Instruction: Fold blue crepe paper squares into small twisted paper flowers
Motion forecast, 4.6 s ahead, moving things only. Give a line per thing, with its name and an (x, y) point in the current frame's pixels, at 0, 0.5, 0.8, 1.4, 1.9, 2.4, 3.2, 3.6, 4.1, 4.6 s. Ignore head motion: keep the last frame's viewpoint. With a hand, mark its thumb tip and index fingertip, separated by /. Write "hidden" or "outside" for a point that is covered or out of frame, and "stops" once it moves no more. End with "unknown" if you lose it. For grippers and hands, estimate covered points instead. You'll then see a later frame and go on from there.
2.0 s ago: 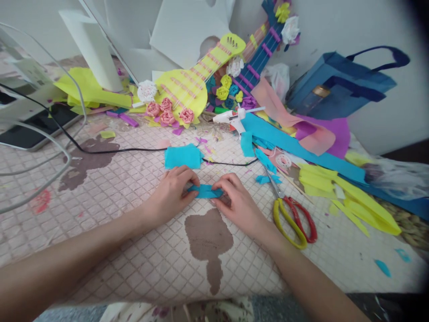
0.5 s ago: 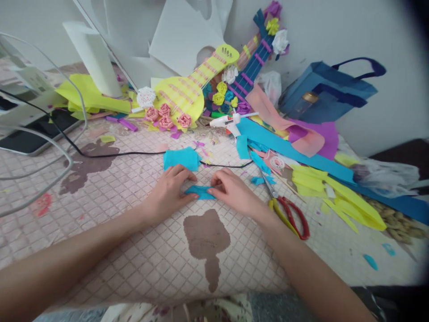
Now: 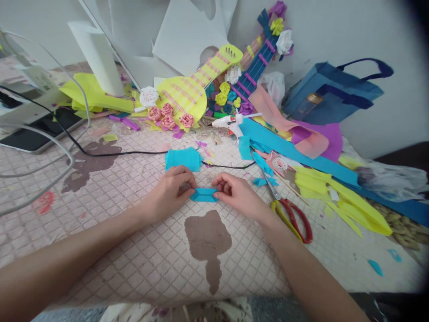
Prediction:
folded blue crepe paper piece: (204, 194) (205, 195) (205, 195) (205, 195) (208, 194) (207, 193) (206, 187) (206, 197) (201, 207) (200, 196)
left hand: (192, 189)/(195, 192) (192, 189)/(195, 192) (192, 189)/(196, 189) (194, 187)/(196, 191) (198, 193)/(198, 178) (201, 201)/(200, 190) (203, 189)/(199, 185) (205, 193)/(203, 192) (205, 202)/(200, 201) (197, 202)/(200, 191)
right hand: (216, 195)/(214, 189) (218, 192)/(215, 192) (220, 193)/(216, 192) (219, 190)/(216, 194) (221, 188)/(220, 186) (217, 197)/(212, 183) (220, 200)/(210, 190) (206, 196)/(212, 196) (206, 192)/(208, 187) (213, 188)/(214, 182)

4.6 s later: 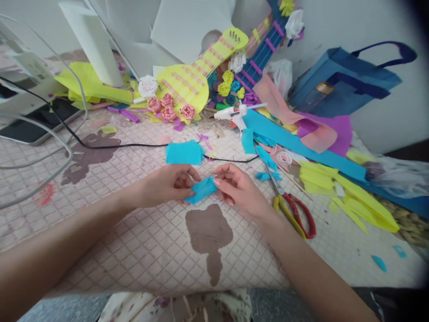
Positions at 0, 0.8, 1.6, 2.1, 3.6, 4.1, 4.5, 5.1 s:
left hand: (198, 196)/(201, 185) (188, 187)/(187, 189) (187, 184)/(187, 190) (187, 184)/(187, 189) (188, 185)/(186, 189) (189, 185)/(196, 185) (194, 187)/(197, 185) (194, 186)/(196, 187)
right hand: (214, 182)/(215, 176) (212, 196)/(213, 197) (212, 193)/(212, 196) (211, 193)/(213, 196) (213, 192)/(215, 190) (209, 196)/(207, 187) (209, 192)/(206, 193) (209, 191)/(206, 192)

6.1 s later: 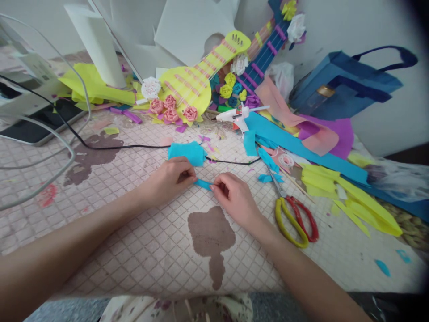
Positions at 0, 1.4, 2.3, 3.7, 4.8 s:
left hand: (194, 178)/(192, 182) (200, 183)/(200, 183) (194, 175)/(190, 182) (206, 182)/(202, 184) (206, 182)/(201, 184)
right hand: (214, 187)/(217, 192) (212, 187)/(214, 190) (214, 182)/(218, 187) (205, 187)/(208, 190) (209, 186)/(212, 189)

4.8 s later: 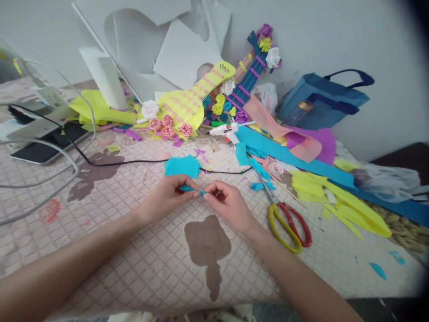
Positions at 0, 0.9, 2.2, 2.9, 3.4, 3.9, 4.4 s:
left hand: (201, 192)/(197, 194) (200, 184)/(200, 191) (198, 192)/(196, 191) (198, 193)/(195, 194) (200, 192)/(194, 192) (200, 192)/(192, 187) (199, 193)/(195, 182)
right hand: (204, 196)/(207, 198) (212, 193)/(205, 198) (206, 195)/(205, 197) (206, 194)/(208, 196) (205, 194)/(208, 196) (206, 193)/(211, 189) (204, 196)/(206, 188)

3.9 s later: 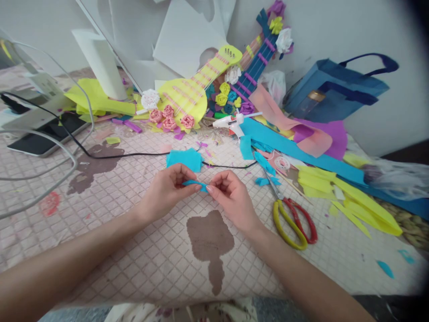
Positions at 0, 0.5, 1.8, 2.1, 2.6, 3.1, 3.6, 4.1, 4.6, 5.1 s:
folded blue crepe paper piece: (200, 185) (200, 188) (198, 189) (199, 188) (200, 186) (205, 192) (236, 181) (269, 179) (270, 179) (267, 181)
scissors with red and yellow handles: (283, 204) (283, 204) (283, 204) (283, 204) (283, 204) (283, 204) (283, 204) (281, 204) (296, 207) (285, 208)
left hand: (202, 187)/(194, 181) (202, 188)/(197, 177) (204, 194)/(199, 183) (197, 181)/(194, 177) (203, 186)/(199, 192) (204, 187)/(199, 190) (230, 180)/(227, 180) (260, 180)/(262, 177) (258, 179)/(258, 174) (248, 184)/(251, 177)
right hand: (208, 188)/(214, 184) (206, 191)/(209, 183) (205, 195)/(208, 200) (206, 192)/(211, 197) (208, 192)/(212, 196) (213, 195)/(216, 198) (280, 201)/(278, 200) (284, 215)/(290, 204) (298, 219)/(308, 206) (281, 212)/(283, 204)

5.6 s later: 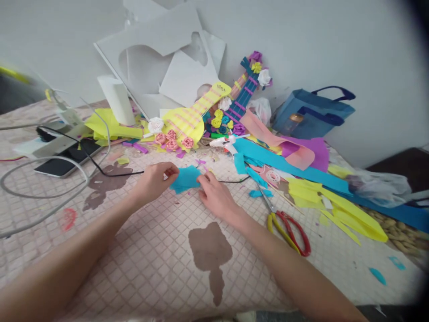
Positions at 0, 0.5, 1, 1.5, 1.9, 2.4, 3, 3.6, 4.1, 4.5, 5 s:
blue crepe paper square: (185, 178) (186, 178) (192, 177) (200, 194) (204, 195) (206, 199) stops
left hand: (177, 175)/(178, 177) (174, 189)/(186, 180) (182, 184)/(182, 188) (184, 201)/(190, 204) (193, 209)/(202, 202) (194, 208)/(198, 210) (194, 208)/(197, 211) (197, 208)/(197, 212) stops
right hand: (205, 190)/(199, 186) (210, 185)/(204, 187) (210, 190)/(203, 182) (210, 208)/(206, 210) (214, 206)/(210, 208) (217, 213)/(215, 215) (219, 213)/(215, 214) (215, 211)/(216, 213) (210, 210)/(212, 212) stops

